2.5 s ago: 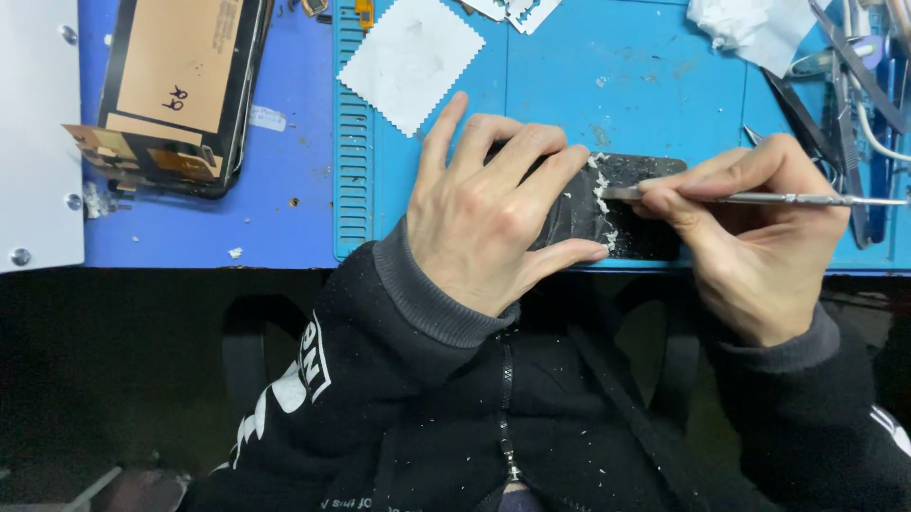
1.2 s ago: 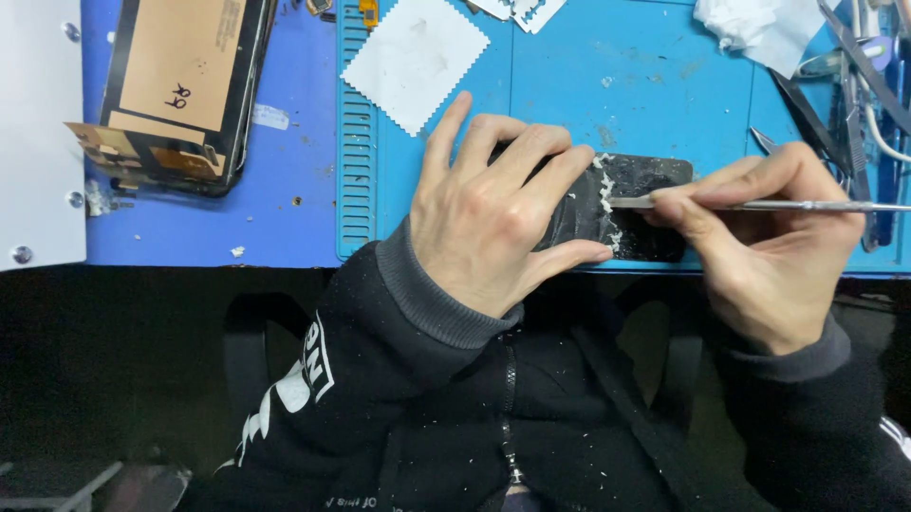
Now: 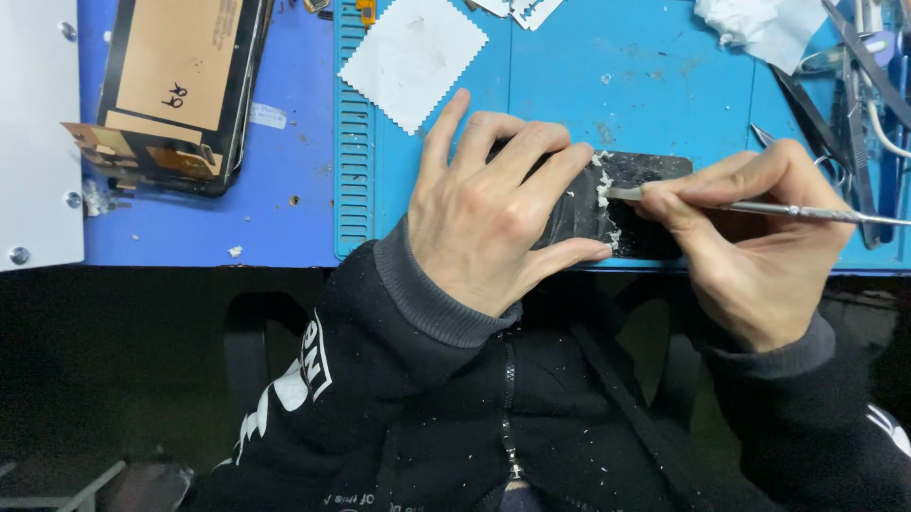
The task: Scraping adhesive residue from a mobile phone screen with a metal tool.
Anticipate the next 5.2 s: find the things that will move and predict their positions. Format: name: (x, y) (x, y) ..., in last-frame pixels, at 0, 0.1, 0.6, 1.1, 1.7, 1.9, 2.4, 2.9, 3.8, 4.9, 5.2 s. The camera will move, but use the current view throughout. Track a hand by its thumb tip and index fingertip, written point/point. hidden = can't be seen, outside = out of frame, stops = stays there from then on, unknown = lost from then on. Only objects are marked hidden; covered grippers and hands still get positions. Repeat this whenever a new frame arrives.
metal scraper tool: (757, 208) (763, 208) (760, 211) (764, 214) (762, 220) (763, 221) (763, 219) (766, 222) (755, 224) (787, 193) (796, 198)
left hand: (598, 256)/(584, 152) (597, 255)/(583, 153) (596, 256)/(582, 152) (597, 258)/(584, 151) (598, 255)/(582, 152) (599, 256)/(585, 150) (597, 257)/(583, 150) (598, 257)/(586, 150) (595, 261)/(585, 152) (618, 268)/(608, 138) (595, 267)/(597, 146)
right hand: (664, 191)/(715, 200) (669, 192)/(719, 201) (668, 191)/(716, 200) (665, 193)/(715, 200) (666, 194)/(715, 205) (668, 195)/(716, 207) (663, 196)/(714, 207) (665, 194)/(715, 205) (657, 192)/(710, 205) (719, 175)/(773, 177) (727, 175)/(779, 182)

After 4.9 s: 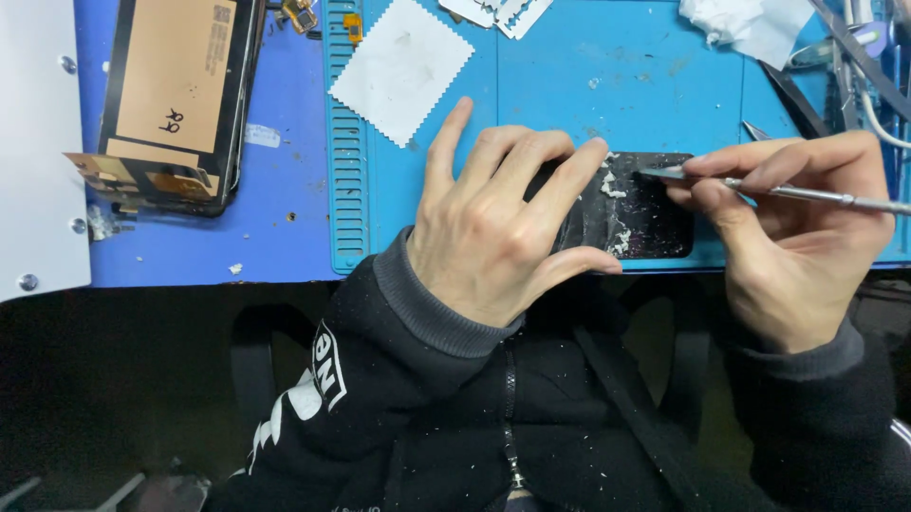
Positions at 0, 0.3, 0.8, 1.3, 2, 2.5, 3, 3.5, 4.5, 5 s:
metal scraper tool: (780, 191) (790, 195) (827, 189) (809, 193) (806, 193) (804, 201) (803, 194) (799, 197) (790, 196) (788, 188)
black phone screen panel: (592, 203) (584, 206) (619, 191) (623, 191) (621, 192) stops
left hand: (612, 271)/(595, 143) (590, 271)/(585, 152) (629, 249)/(649, 100) (620, 249)/(626, 134) (653, 299)/(659, 168) (609, 262)/(602, 97) (605, 245)/(597, 139) (608, 242)/(597, 136) (613, 240)/(602, 118) (609, 239)/(593, 133)
right hand: (711, 175)/(765, 175) (719, 174)/(771, 180) (758, 164)/(824, 155) (720, 175)/(772, 163) (713, 174)/(763, 178) (712, 175)/(757, 189) (710, 168)/(760, 173) (697, 171)/(746, 180) (695, 173)/(740, 185) (698, 165)/(743, 177)

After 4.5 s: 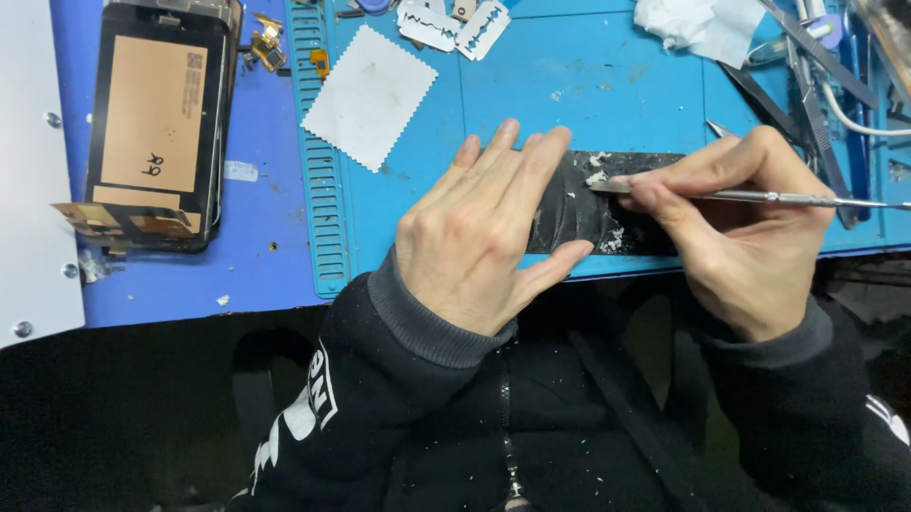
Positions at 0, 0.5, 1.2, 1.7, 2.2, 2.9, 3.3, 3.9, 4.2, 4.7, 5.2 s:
metal scraper tool: (749, 196) (746, 189) (762, 194) (767, 195) (791, 212) (763, 215) (781, 219) (749, 216) (755, 208) (767, 201) (769, 201)
left hand: (584, 249)/(560, 133) (581, 248)/(553, 148) (583, 250)/(555, 148) (581, 251)/(556, 150) (593, 262)/(565, 156) (589, 263)/(562, 158) (587, 262)/(562, 161) (579, 257)/(554, 157) stops
right hand: (657, 179)/(701, 189) (660, 171)/(703, 180) (669, 172)/(716, 183) (666, 178)/(712, 186) (664, 198)/(692, 205) (647, 201)/(671, 204) (659, 199)/(687, 208) (651, 189)/(693, 208) (651, 185)/(697, 201) (656, 181)/(700, 199) (661, 180)/(704, 195)

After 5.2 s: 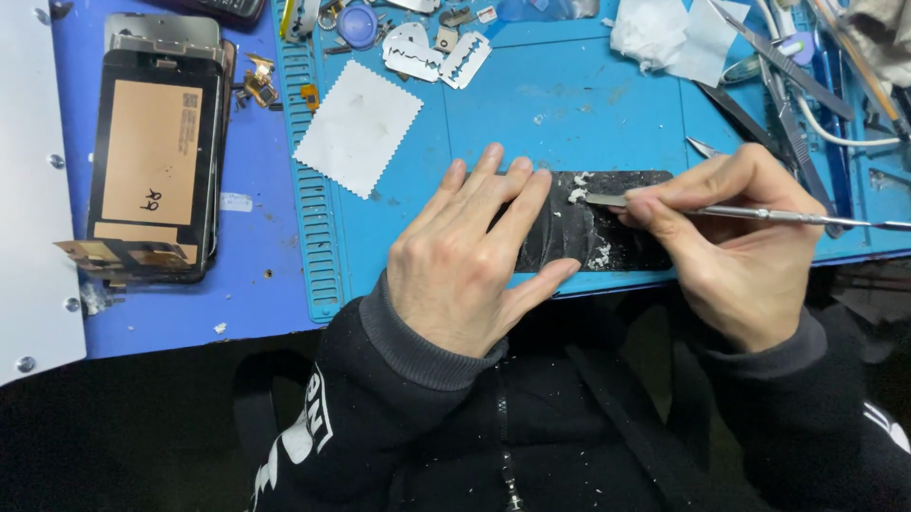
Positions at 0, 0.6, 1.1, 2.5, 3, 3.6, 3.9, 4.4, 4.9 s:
metal scraper tool: (747, 213) (743, 207) (736, 207) (729, 174) (736, 174) (732, 177) (735, 179) (729, 176) (726, 176)
right hand: (644, 195)/(685, 209) (637, 194)/(677, 203) (643, 192)/(685, 197) (645, 180)/(690, 172) (650, 180)/(692, 175) (636, 184)/(679, 177) (637, 184)/(681, 182) (635, 183)/(678, 182) (636, 180)/(682, 175)

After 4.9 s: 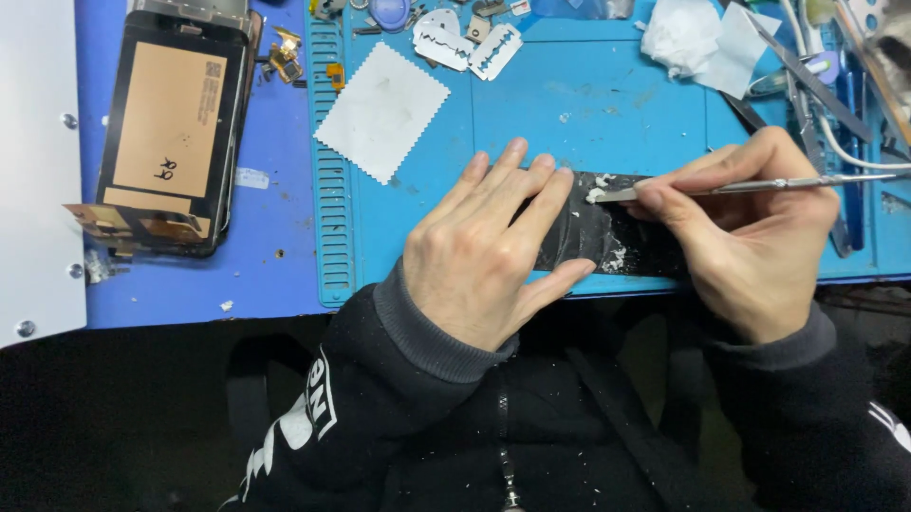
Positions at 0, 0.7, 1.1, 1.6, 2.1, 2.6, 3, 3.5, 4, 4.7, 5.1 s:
metal scraper tool: (753, 186) (761, 193) (754, 185) (749, 186) (752, 188) (752, 182) (757, 190) (759, 191) (757, 192) (751, 188) (794, 174)
right hand: (661, 184)/(708, 182) (668, 181)/(713, 185) (659, 182)/(704, 181) (660, 179)/(706, 184) (664, 184)/(713, 185) (660, 182)/(706, 181) (667, 180)/(714, 185) (664, 183)/(711, 185) (662, 181)/(711, 185) (658, 180)/(703, 183) (713, 161)/(768, 149)

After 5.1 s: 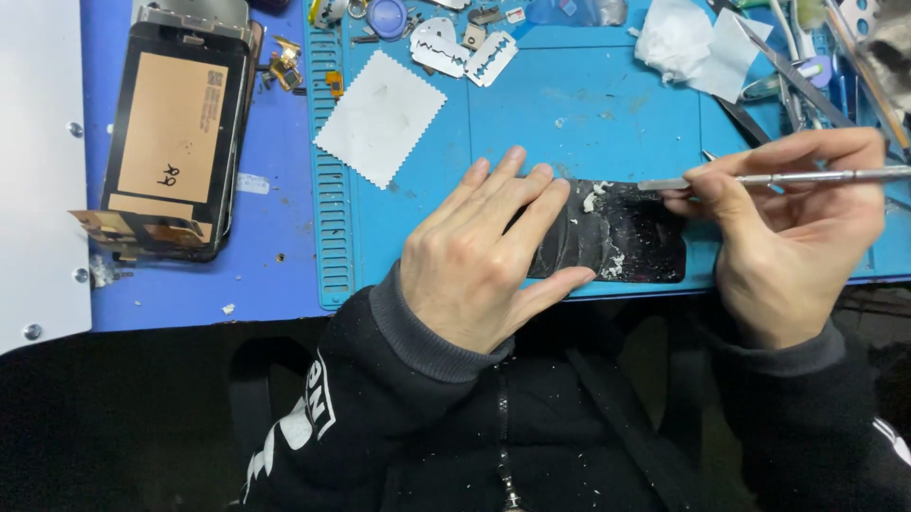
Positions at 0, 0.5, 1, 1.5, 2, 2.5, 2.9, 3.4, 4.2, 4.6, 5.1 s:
metal scraper tool: (787, 178) (759, 187) (743, 183) (751, 193) (746, 196) (744, 193) (749, 198) (750, 199) (745, 203) (739, 196) (742, 196)
right hand: (707, 165)/(762, 153) (687, 187)/(735, 165) (670, 179)/(722, 168) (663, 189)/(715, 181) (656, 189)/(707, 183) (649, 189)/(703, 181) (659, 190)/(717, 184) (658, 190)/(712, 186) (655, 190)/(707, 189) stops

